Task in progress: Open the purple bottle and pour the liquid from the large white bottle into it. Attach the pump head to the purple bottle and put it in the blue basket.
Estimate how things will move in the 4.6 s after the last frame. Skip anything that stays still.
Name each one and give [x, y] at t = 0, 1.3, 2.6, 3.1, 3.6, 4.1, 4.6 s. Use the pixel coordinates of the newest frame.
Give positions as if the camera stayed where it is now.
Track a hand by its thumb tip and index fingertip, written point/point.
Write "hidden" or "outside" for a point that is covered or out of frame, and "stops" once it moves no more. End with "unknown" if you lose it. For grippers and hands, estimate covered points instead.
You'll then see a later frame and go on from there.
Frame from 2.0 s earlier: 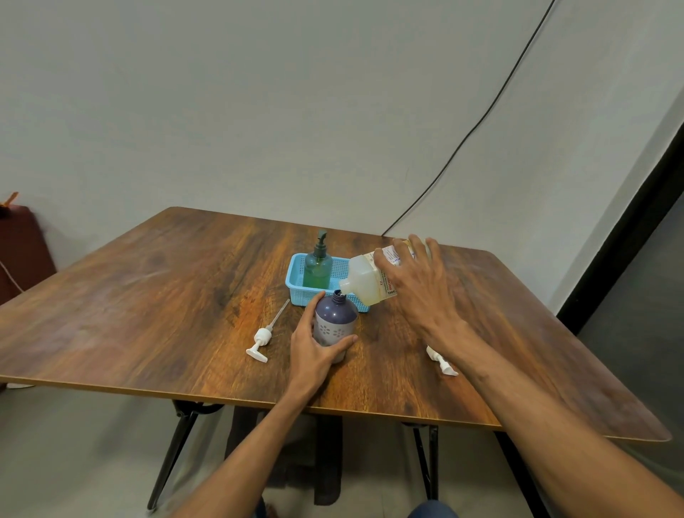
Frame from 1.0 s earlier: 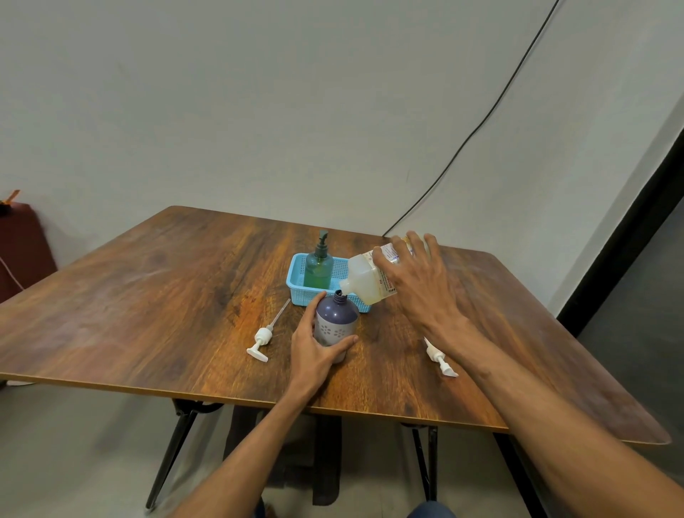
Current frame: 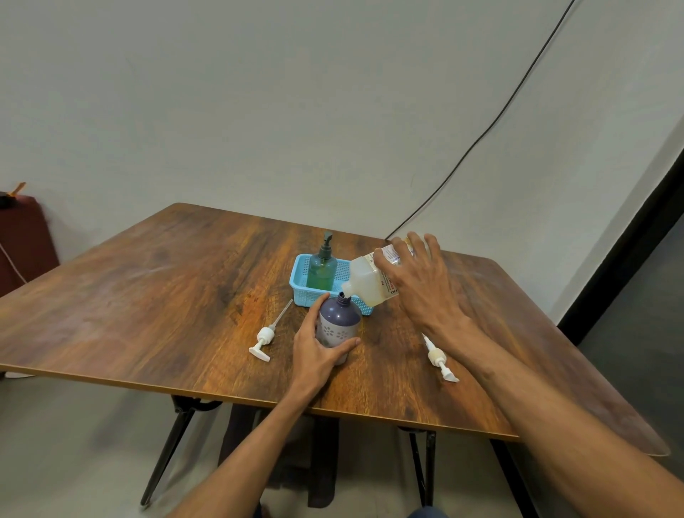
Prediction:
large white bottle: [375, 276] [370, 268] [366, 264] [380, 288] [392, 306] [397, 323] [399, 324]
right hand: [410, 292]/[390, 258] [408, 274]/[383, 246] [393, 252]/[367, 236] [402, 317]/[394, 268] [376, 336]/[399, 304] [372, 342]/[411, 314] [412, 349]/[430, 328]

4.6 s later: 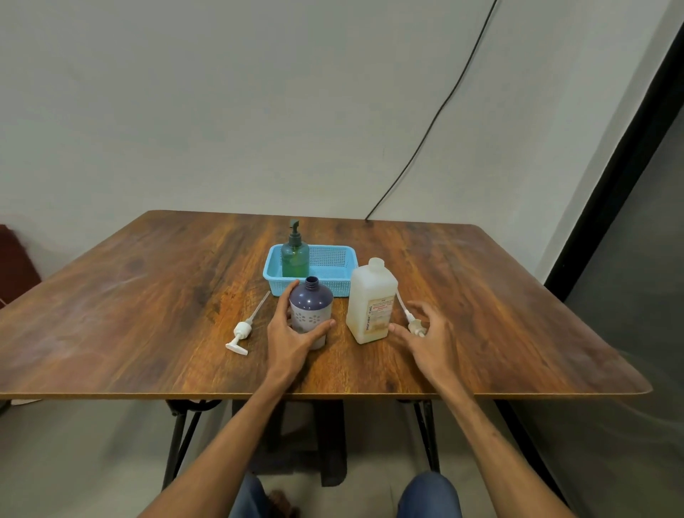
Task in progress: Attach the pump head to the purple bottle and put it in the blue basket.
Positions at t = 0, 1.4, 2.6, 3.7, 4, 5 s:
white pump head: [243, 330] [243, 330] [242, 331] [253, 265] [266, 240] [309, 262]
left hand: [334, 323]/[296, 283] [336, 330]/[286, 285] [258, 338]/[236, 322] [264, 266]/[252, 257] [275, 242]/[266, 235] [315, 265]/[307, 255]
right hand: [388, 324]/[405, 301] [403, 330]/[418, 310] [287, 337]/[331, 302] [290, 335]/[323, 307] stops

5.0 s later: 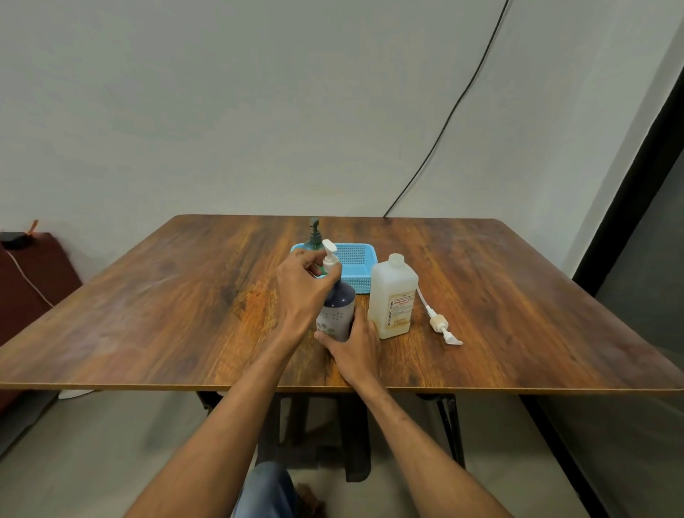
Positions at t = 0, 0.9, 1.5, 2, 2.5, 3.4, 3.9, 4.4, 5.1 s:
purple bottle: [337, 311] [340, 310] [341, 310] [342, 309] [342, 310] [338, 310] [334, 311] [335, 311] [350, 243]
white pump head: [330, 258] [334, 272] [335, 272] [335, 273] [334, 272] [334, 271] [335, 273] [335, 274] [351, 207]
left hand: [337, 262]/[328, 253] [341, 279]/[327, 270] [336, 279]/[330, 268] [342, 279]/[331, 271] [341, 279]/[334, 270] [340, 282]/[340, 275] [353, 328]/[325, 286] [351, 323]/[326, 286] [365, 253]/[338, 227]
right hand: [312, 332]/[345, 302] [313, 331]/[346, 300] [316, 331]/[347, 301] [316, 331]/[349, 300] [318, 331]/[350, 299] [312, 331]/[344, 300] [320, 336]/[346, 301] [339, 350]/[360, 314] [340, 349]/[357, 314]

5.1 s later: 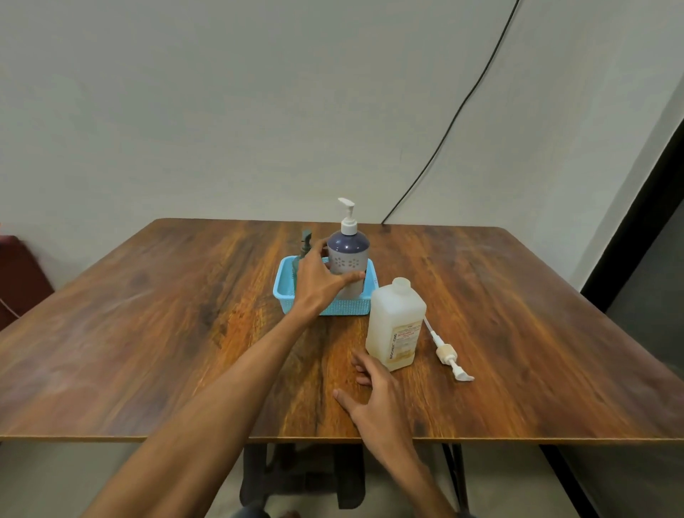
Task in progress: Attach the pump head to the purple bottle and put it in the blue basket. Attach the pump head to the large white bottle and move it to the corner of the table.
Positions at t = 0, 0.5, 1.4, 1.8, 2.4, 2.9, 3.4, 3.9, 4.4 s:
white pump head: [348, 220] [356, 236] [342, 225] stops
blue plastic basket: [329, 302] [329, 302] [329, 302] [329, 302] [323, 284] [318, 269] [318, 260] stops
left hand: [364, 273]/[333, 242] [366, 284]/[343, 258] [340, 281]/[320, 259] [285, 278]/[269, 276] [279, 285]/[278, 286] [275, 274]/[278, 273] [280, 259]/[277, 260] [277, 261]/[273, 262] [304, 302]/[303, 293]
right hand: [334, 387]/[354, 344] [335, 384]/[353, 343] [333, 383]/[347, 346] [318, 359]/[324, 335] [316, 343]/[321, 326] [314, 334]/[320, 315] [313, 325]/[319, 305] [314, 324]/[321, 305] [328, 356]/[331, 335]

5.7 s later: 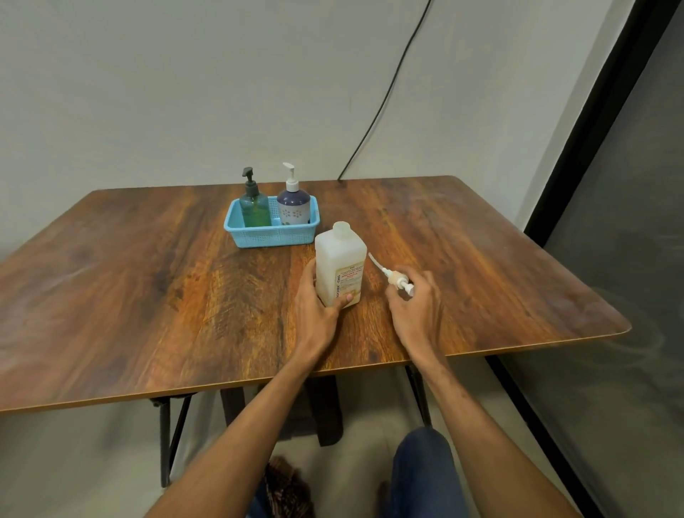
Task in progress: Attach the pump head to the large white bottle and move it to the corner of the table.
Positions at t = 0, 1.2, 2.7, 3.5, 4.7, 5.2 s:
large white bottle: [340, 266] [271, 252] [275, 256] stops
pump head with cream collar: [397, 279] [334, 203] [283, 218] [276, 218] stops
left hand: [352, 293]/[318, 258] [267, 273]/[245, 238] [279, 278]/[250, 242] [283, 279]/[252, 242] stops
right hand: [390, 283]/[395, 267] [327, 203]/[332, 200] [272, 234]/[280, 216] [259, 239]/[282, 224] [248, 236]/[275, 211] [259, 233]/[274, 211]

